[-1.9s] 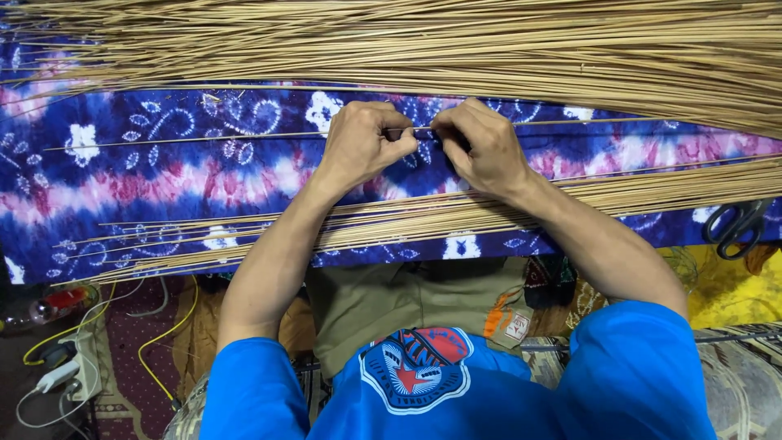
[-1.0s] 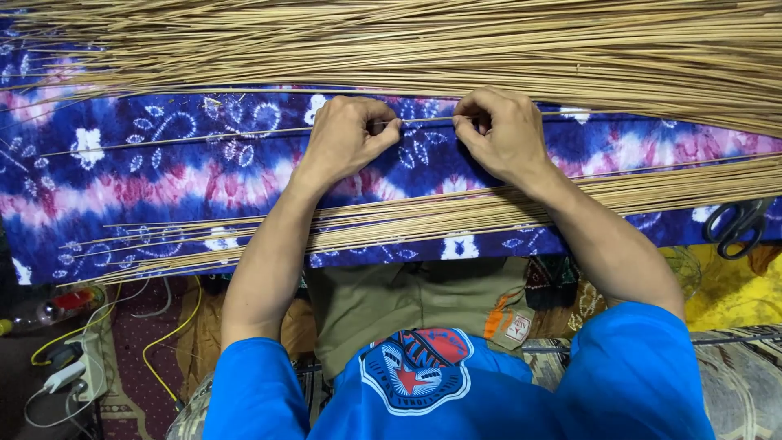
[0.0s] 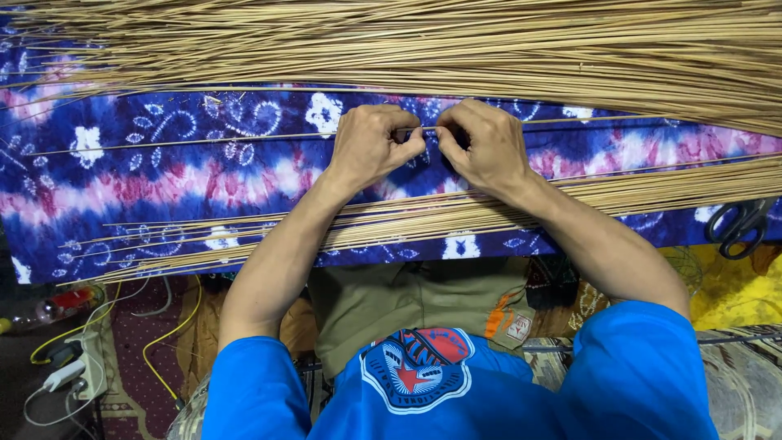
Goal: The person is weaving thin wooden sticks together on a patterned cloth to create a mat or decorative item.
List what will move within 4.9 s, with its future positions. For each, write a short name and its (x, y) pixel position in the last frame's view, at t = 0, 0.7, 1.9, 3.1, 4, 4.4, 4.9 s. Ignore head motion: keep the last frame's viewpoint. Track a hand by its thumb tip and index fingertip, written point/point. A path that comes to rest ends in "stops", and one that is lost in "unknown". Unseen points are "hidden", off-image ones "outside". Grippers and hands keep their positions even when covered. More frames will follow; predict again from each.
long thin wooden stick: (379, 131) (382, 131) (388, 119) (385, 121) (397, 123) (385, 115) (392, 128)
left hand: (425, 130)/(418, 132) (416, 133)/(420, 132) (410, 124)/(407, 122) (414, 121)/(411, 123) (409, 125)/(406, 124) (381, 121)/(384, 118) (414, 130)/(417, 125)
right hand: (438, 127)/(441, 128) (439, 130)/(440, 127) (450, 116)/(458, 118) (446, 118)/(446, 116) (451, 124)/(455, 121) (462, 117)/(469, 116) (444, 127)/(443, 124)

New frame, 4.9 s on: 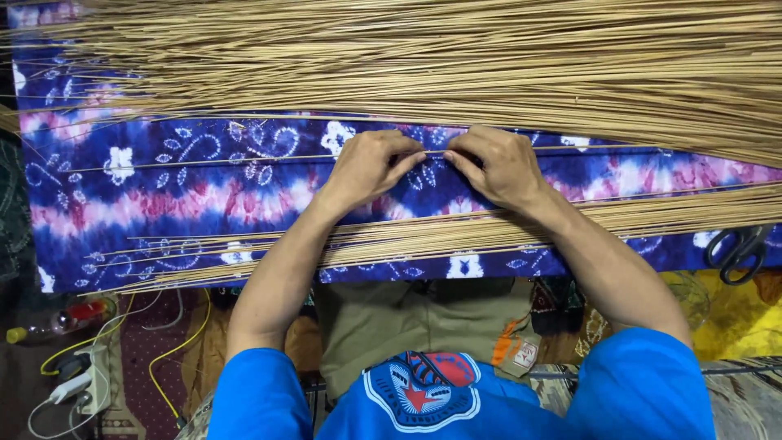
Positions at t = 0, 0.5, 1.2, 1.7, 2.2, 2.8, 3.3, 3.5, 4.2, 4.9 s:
left hand: (422, 155)/(425, 151) (425, 163)/(435, 159) (424, 155)/(423, 154) (414, 157)/(414, 156) (409, 163)/(418, 159) stops

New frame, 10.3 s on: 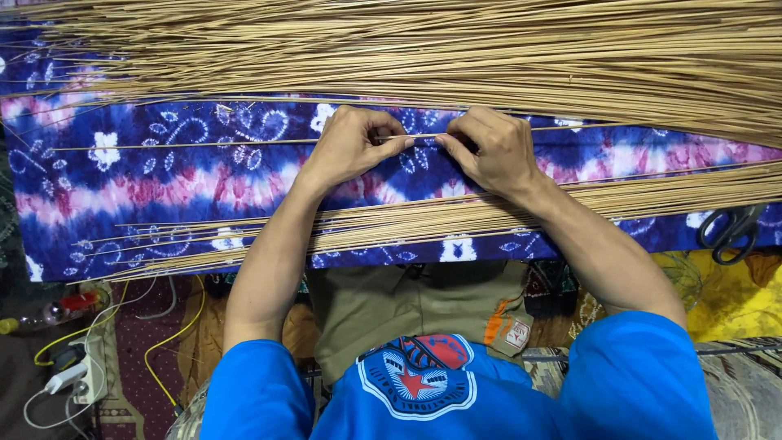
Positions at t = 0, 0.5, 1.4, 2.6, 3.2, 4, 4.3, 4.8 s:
left hand: (407, 143)/(404, 139) (417, 140)/(413, 138) (408, 144)/(411, 141) (411, 143)/(412, 144) (405, 143)/(410, 146) (415, 142)/(411, 143) (409, 139)/(417, 136) (387, 131)/(393, 131)

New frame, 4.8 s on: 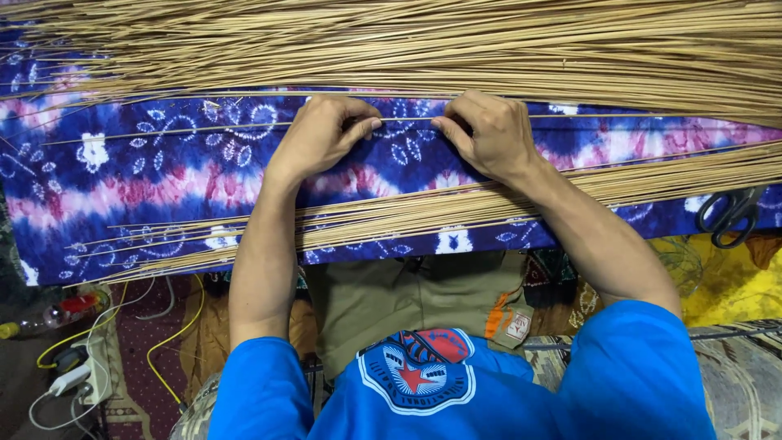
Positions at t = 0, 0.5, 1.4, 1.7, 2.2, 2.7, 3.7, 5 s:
long thin wooden stick: (386, 119) (388, 122) (395, 106) (394, 121) (390, 104) (383, 107) (372, 120) (363, 125)
left hand: (378, 123)/(384, 122) (416, 124)/(409, 124) (399, 106)/(365, 122) (416, 126)/(387, 135) (399, 108)/(379, 108) (398, 111)/(388, 112) (414, 123)/(402, 123) (413, 129)/(405, 131)
right hand: (436, 119)/(449, 120) (428, 122)/(436, 123) (435, 109)/(458, 110) (430, 120)/(447, 125) (441, 106)/(445, 107) (443, 112)/(445, 109) (438, 124)/(429, 118) (431, 126)/(430, 123)

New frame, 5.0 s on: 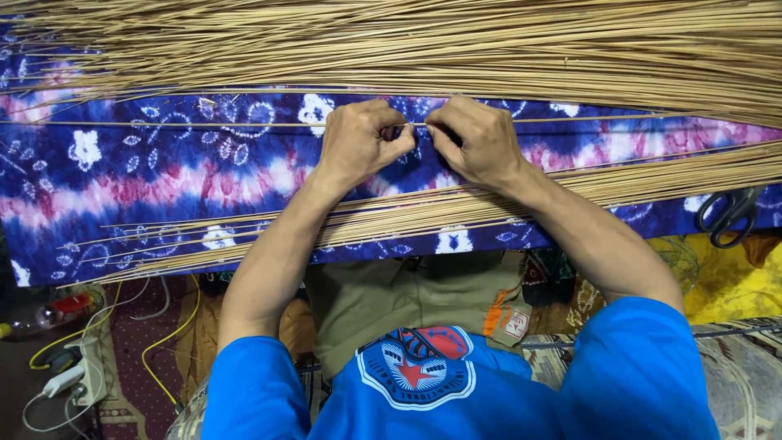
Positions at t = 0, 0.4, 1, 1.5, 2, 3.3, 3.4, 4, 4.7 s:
left hand: (412, 129)/(404, 131) (398, 122)/(393, 125) (377, 118)/(376, 118) (396, 126)/(396, 125) (415, 135)/(411, 139) (416, 128)/(408, 136) (408, 132)/(404, 136) stops

